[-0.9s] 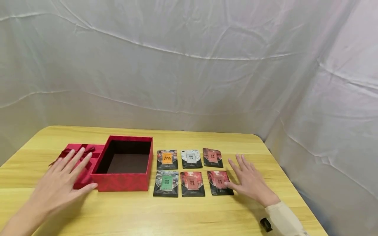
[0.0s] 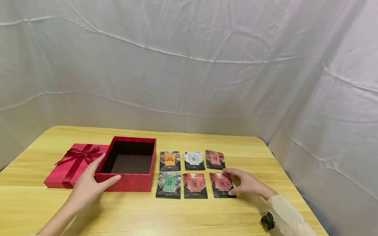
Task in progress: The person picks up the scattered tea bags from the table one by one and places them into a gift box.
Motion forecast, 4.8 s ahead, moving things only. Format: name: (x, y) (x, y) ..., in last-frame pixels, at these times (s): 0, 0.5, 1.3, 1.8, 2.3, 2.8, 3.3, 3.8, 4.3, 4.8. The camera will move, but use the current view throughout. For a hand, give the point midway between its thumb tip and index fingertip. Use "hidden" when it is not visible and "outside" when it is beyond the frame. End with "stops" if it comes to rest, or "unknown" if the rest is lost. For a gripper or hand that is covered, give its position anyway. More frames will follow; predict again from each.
red tea bag packet: (223, 185) (223, 185) (223, 185) (223, 186) (221, 185) (217, 179) (210, 177) (202, 170) (188, 163) (181, 158)
right hand: (226, 181) (227, 185) (226, 187) (226, 188) (224, 186) (219, 181) (212, 178) (204, 172) (191, 165) (184, 158)

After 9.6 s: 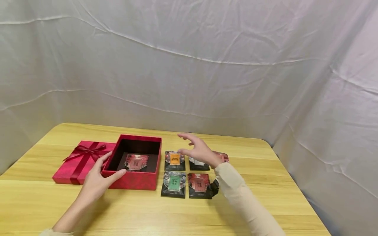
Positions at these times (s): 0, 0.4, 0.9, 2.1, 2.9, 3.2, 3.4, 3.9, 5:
red tea bag packet: (223, 157) (223, 157) (223, 157) (219, 160) (219, 159) (217, 159) (215, 159) (211, 160) (204, 161)
right hand: (178, 143) (198, 149) (215, 156) (223, 161) (222, 159) (220, 159) (218, 159) (214, 160) (207, 161)

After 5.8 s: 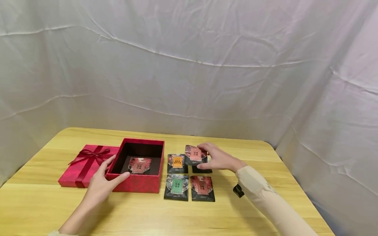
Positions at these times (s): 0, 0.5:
red tea bag packet: (196, 155) (189, 150)
right hand: (198, 155) (192, 150)

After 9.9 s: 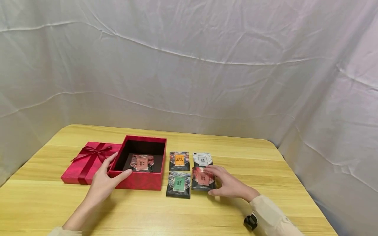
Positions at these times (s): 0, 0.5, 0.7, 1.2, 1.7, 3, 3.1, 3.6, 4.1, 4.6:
red tea bag packet: (203, 179) (200, 176) (197, 174) (194, 167) (190, 160) (173, 151) (170, 150) (158, 150) (152, 150) (146, 147)
right hand: (207, 181) (203, 177) (201, 176) (198, 169) (195, 161) (177, 151) (174, 150) (163, 150) (156, 150) (150, 147)

